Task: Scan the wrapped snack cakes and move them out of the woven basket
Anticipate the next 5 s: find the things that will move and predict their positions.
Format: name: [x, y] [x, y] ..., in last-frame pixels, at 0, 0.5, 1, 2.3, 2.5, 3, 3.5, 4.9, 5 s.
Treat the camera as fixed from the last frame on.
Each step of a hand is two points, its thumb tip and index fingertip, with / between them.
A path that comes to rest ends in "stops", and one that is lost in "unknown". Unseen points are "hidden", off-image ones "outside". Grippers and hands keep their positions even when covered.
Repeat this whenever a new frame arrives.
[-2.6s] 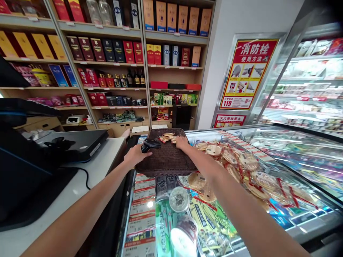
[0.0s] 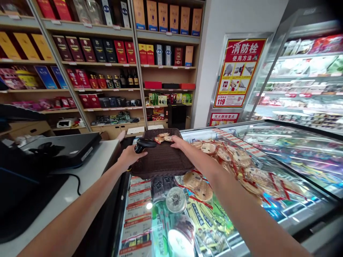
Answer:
black handheld barcode scanner: [145, 144] [158, 147] [179, 150] [145, 145] [140, 142] [149, 142] [161, 142] hidden hidden
wrapped round snack cake: [169, 138] [174, 142] [204, 161] hidden hidden hidden hidden hidden hidden
wrapped round snack cake: [163, 135] [163, 135] [163, 135] [163, 135] [163, 135] [169, 139] [181, 148] hidden hidden
right hand: [179, 148]/[175, 146] [174, 137]/[173, 137] [230, 164]/[217, 156] [177, 145]/[176, 145] [165, 141]/[166, 141] unknown

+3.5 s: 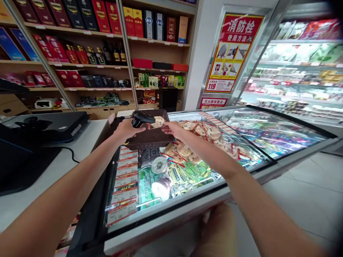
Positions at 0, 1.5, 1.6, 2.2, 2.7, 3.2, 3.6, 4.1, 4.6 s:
black handheld barcode scanner: [142, 119] hidden hidden [125, 121] [155, 123] [161, 125] [156, 134] [155, 141] [151, 156]
wrapped round snack cake: hidden [145, 120] [145, 120] [150, 121] [173, 130] [196, 130] [196, 133] stops
right hand: [176, 129]/[171, 129] [146, 124]/[151, 119] [145, 122]/[150, 119] [150, 123]/[151, 121] [173, 133]/[176, 128] [196, 133]/[200, 128] [198, 139]/[202, 135] stops

